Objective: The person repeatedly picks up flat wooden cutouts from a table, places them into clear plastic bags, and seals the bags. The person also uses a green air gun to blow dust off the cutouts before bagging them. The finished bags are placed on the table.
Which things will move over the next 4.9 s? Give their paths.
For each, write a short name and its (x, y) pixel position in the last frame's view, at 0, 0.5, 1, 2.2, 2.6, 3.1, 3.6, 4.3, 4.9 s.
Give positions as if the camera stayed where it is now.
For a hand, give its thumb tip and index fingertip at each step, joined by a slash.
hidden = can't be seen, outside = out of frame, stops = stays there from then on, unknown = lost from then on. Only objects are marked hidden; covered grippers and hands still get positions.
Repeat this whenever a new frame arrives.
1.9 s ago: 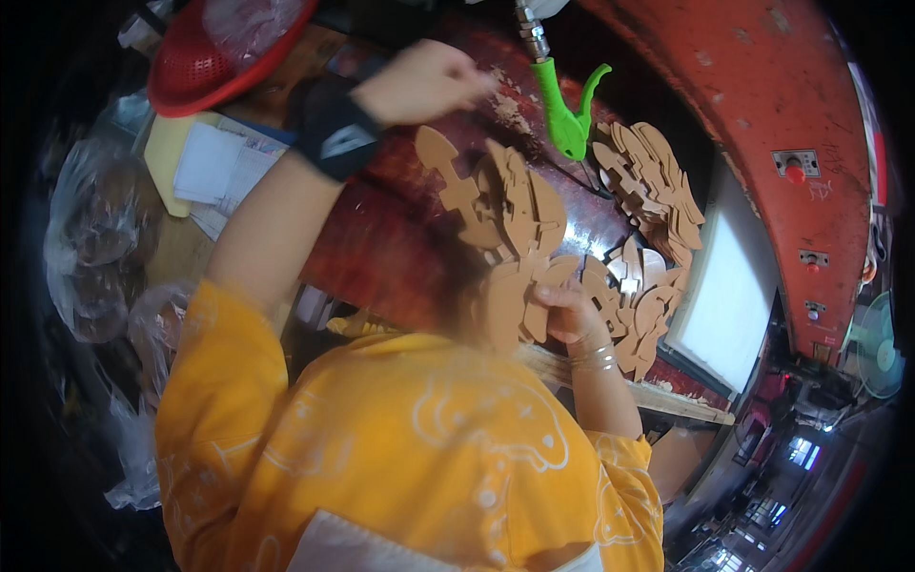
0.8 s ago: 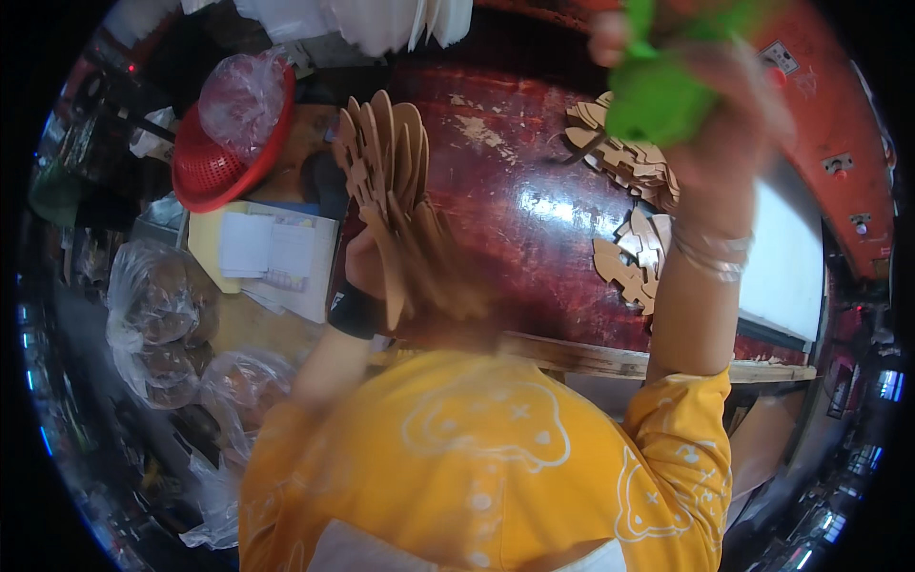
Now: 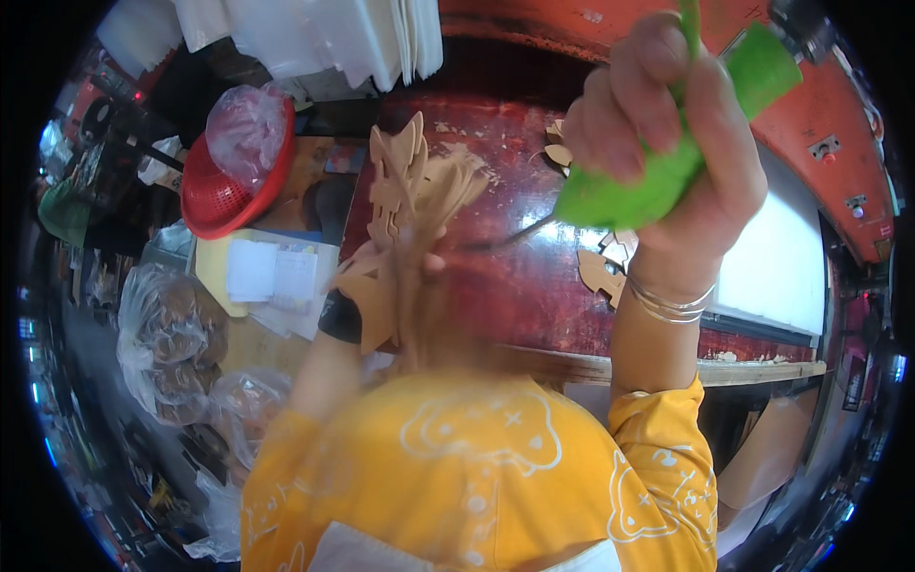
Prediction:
stack of tan cutouts: (415, 236) (387, 239) (395, 252) (398, 296) (419, 232) (456, 250) (438, 246) (455, 223) (475, 225)
green air gun: (665, 154) (670, 149) (605, 139) (458, 124) stops
left hand: (371, 231)/(399, 207) (370, 226)/(392, 200) (370, 237)/(393, 206) (401, 236)/(407, 203) (409, 277)/(393, 212) (416, 281)/(429, 207) (413, 241)/(408, 204) (435, 235)/(424, 189) (427, 234)/(424, 199)
right hand: (694, 57)/(644, 55) (685, 44)/(659, 51) (575, 79)/(561, 80) (450, 300)/(430, 281) (464, 261)/(443, 231) (513, 231)/(457, 216) (470, 250)/(461, 214) (512, 186)/(462, 193) (555, 133)/(515, 135)

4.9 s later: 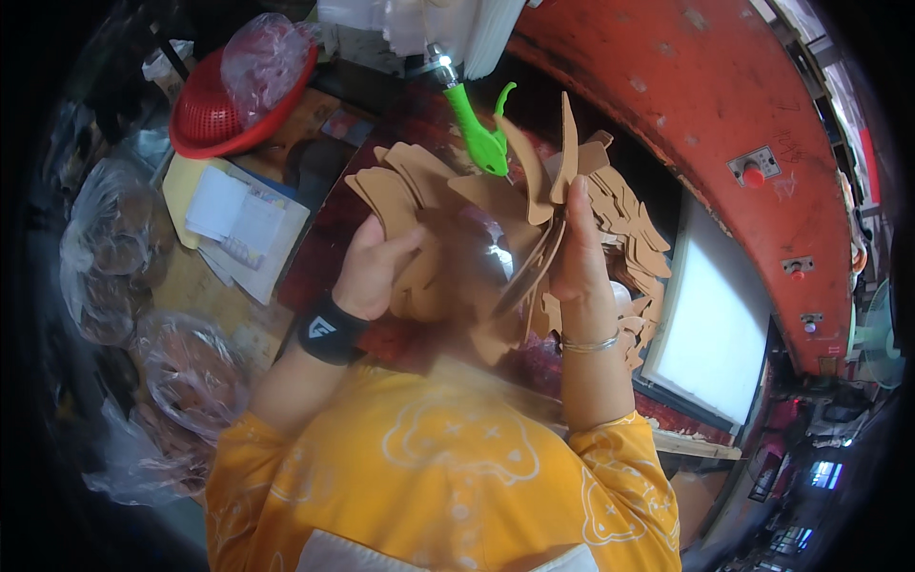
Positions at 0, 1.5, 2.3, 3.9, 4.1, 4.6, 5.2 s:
stack of tan cutouts: (465, 236) (424, 260) (341, 239) (97, 391) (90, 402) (94, 412) (84, 410)
left hand: (414, 229)/(421, 194) (352, 221)/(405, 211) (337, 205)/(345, 174) (133, 457)/(116, 444) (111, 460)/(90, 444) (111, 426)/(96, 415) (116, 431)/(82, 426)
right hand: (574, 179)/(531, 166) (435, 249)/(440, 213) (369, 315)/(343, 232) (89, 384)/(89, 364) (87, 402)/(84, 380) (103, 420)/(91, 406) (104, 426)/(58, 367)

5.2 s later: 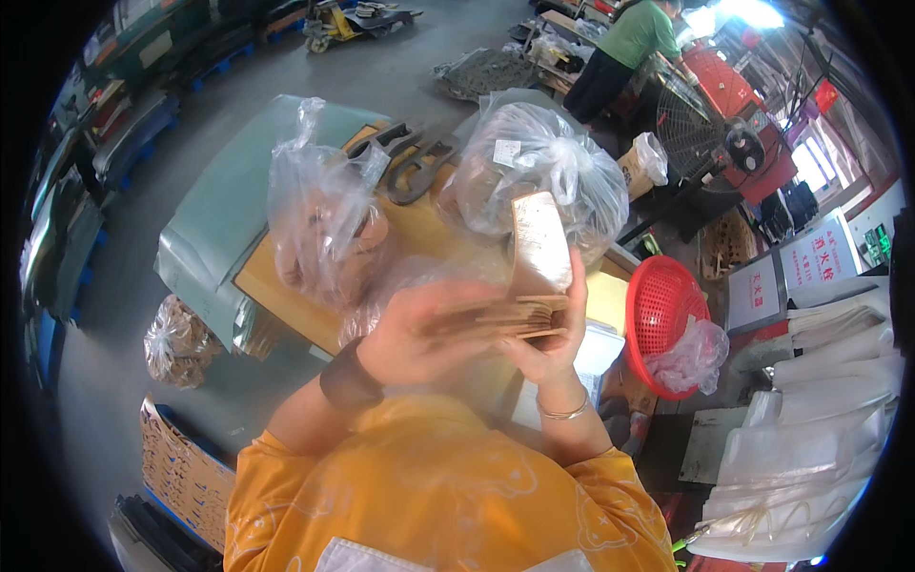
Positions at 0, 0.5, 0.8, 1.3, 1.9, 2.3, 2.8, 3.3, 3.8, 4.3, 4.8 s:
stack of tan cutouts: (515, 300) (558, 365) (506, 339) (432, 279) (455, 303) (440, 285) (471, 263) (532, 301) (432, 321) (409, 297) (409, 297)
open clear plastic bag: (400, 297) (400, 297) (400, 297) (400, 297) (400, 297) (400, 297) (400, 297) (423, 311) (425, 308) (413, 315) (418, 297)
left hand: (480, 354)/(500, 292) (482, 423)/(515, 342) (450, 395)/(510, 305) (432, 309)/(460, 269) (461, 287)/(489, 266) (464, 357)/(486, 295) (480, 258)/(488, 231) (457, 313)/(463, 313) (373, 319)/(372, 316) (341, 331)/(344, 288) (363, 316)/(357, 248)
right hand: (497, 346)/(568, 251) (560, 363)/(548, 306) (511, 359)/(529, 313) (495, 389)/(535, 369) (520, 363)/(536, 314) (495, 297)/(525, 255) (482, 299)/(479, 234) (563, 296)/(548, 268) (433, 322)/(424, 327) (431, 281)/(422, 283) (411, 285)/(406, 288)

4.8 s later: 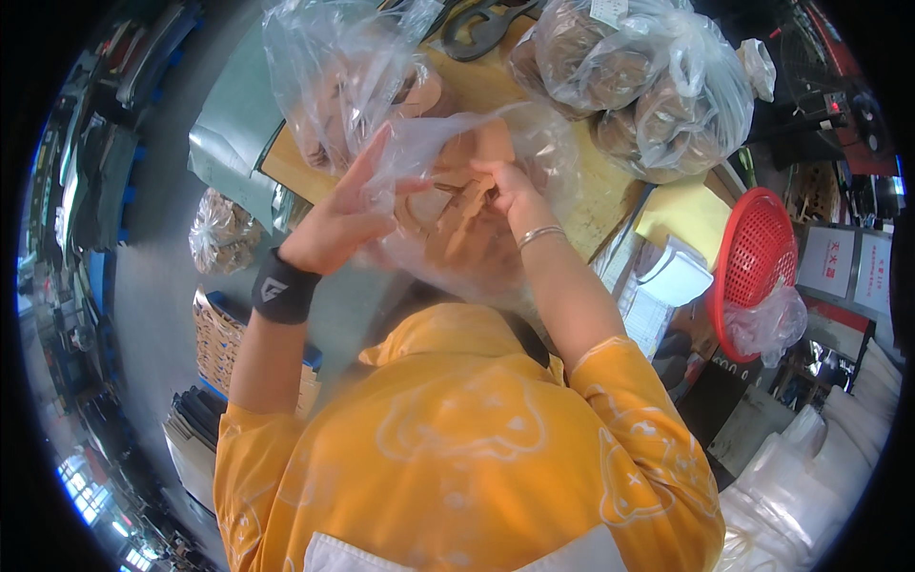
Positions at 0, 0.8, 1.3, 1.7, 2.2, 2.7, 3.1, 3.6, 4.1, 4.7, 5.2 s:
stack of tan cutouts: (457, 193) (459, 182) (457, 180) (461, 187) (433, 191) (428, 204) (452, 183) (587, 552) hidden hidden hidden
green air gun: (664, 534) (664, 534) (664, 534) (664, 534) (664, 534) (664, 534) (664, 534) (664, 534) (664, 534) outside outside
open clear plastic bag: (469, 197) (440, 184) (467, 190) (464, 208) (438, 201) (444, 200) (453, 184) (513, 247) (513, 247) hidden hidden
stack of tan cutouts: hidden hidden hidden hidden hidden hidden (582, 566) (582, 566) (582, 566) (579, 568) (570, 524)
left hand: (388, 224)/(384, 126) (420, 283)/(440, 233) (443, 296)/(442, 288) (478, 350)/(472, 343) (336, 285)/(332, 267) (370, 157)/(377, 140) (355, 108)/(372, 78) outside outside (615, 557)/(617, 559) (586, 546)/(592, 530)
right hand: (469, 161)/(464, 163) (478, 148)/(476, 151) (474, 137)/(472, 145) (465, 142)/(471, 148) (453, 158)/(450, 164) (443, 174)/(479, 165) (444, 185)/(483, 161) (595, 454)/(615, 445) (645, 543)/(654, 559) outside outside

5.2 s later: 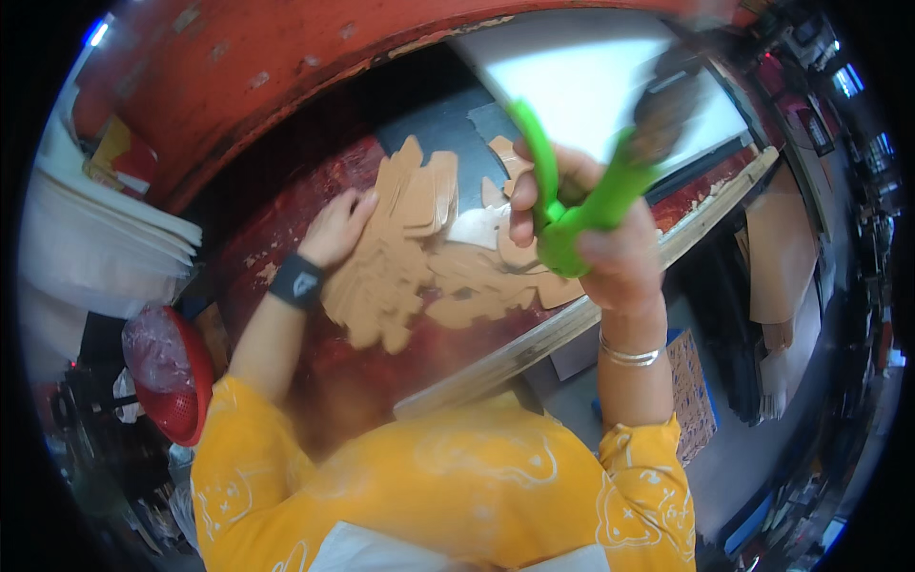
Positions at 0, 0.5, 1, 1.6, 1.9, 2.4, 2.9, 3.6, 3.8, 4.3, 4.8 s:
green air gun: (589, 207) (475, 134) (531, 164) (532, 166) (525, 167) (508, 175) (515, 180) (657, 185) (637, 153) (634, 148) (371, 162)
stack of tan cutouts: (389, 243) (395, 273) (409, 255) (414, 264) (389, 258) (411, 254) (421, 264) (300, 267) (302, 251) (292, 252) (341, 352)
left hand: (375, 197)/(368, 199) (390, 252)/(360, 205) (420, 264)/(383, 189) (409, 286)/(409, 254) (401, 224)/(390, 194) (439, 260)/(404, 228) (442, 284)/(419, 237) (277, 293)/(283, 233) (262, 283)/(267, 228) (256, 247)/(242, 221) (327, 355)/(325, 302)
right hand: (570, 246)/(510, 145) (377, 151)/(389, 127) (489, 172)/(485, 143) (496, 179)/(494, 142) (498, 187)/(492, 145) (481, 203)/(484, 152) (483, 206)/(487, 155) (743, 233)/(640, 157) (698, 367)/(578, 242) (471, 476)/(386, 317) (286, 295)/(263, 100)

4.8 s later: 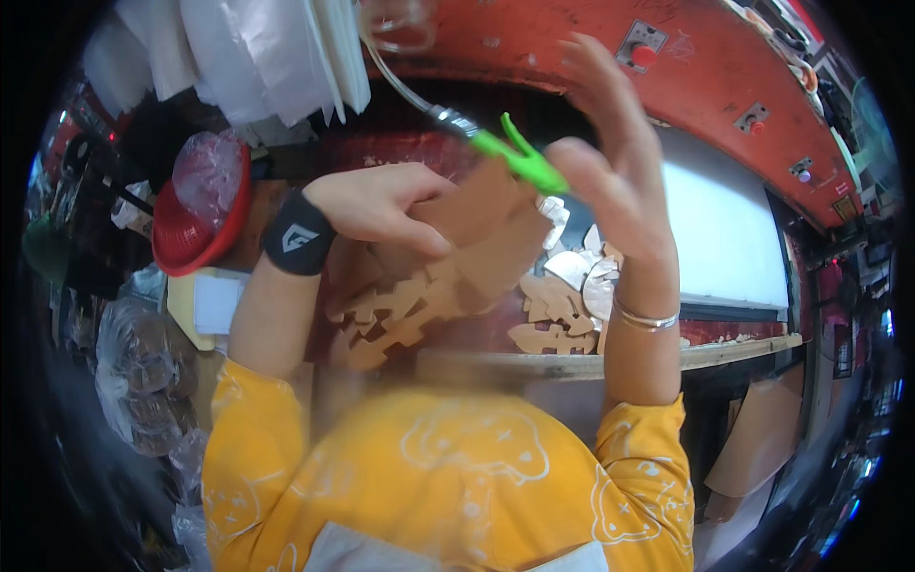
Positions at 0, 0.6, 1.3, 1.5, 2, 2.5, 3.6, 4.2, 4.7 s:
green air gun: (523, 160) (523, 160) (523, 160) (488, 163) (481, 150) (503, 131) (399, 134) stops
stack of tan cutouts: (436, 265) (359, 227) (374, 278) (377, 278) (370, 256) (362, 282) (222, 425) (197, 509) (163, 530)
left hand: (445, 249)/(460, 216) (265, 228)/(308, 243) (367, 281)/(390, 264) (356, 278)/(386, 266) (332, 273)/(371, 244) (353, 275)/(381, 252) (146, 382)/(160, 342) (201, 547)/(188, 497) (170, 552)/(156, 529)
right hand: (532, 162)/(570, 62) (385, 224)/(370, 224) (470, 168)/(482, 123) (460, 178)/(467, 144) (416, 58)/(401, 22) (420, 94)/(393, 44) (244, 421)/(236, 419) (198, 513)/(194, 505) (159, 515)/(133, 512)

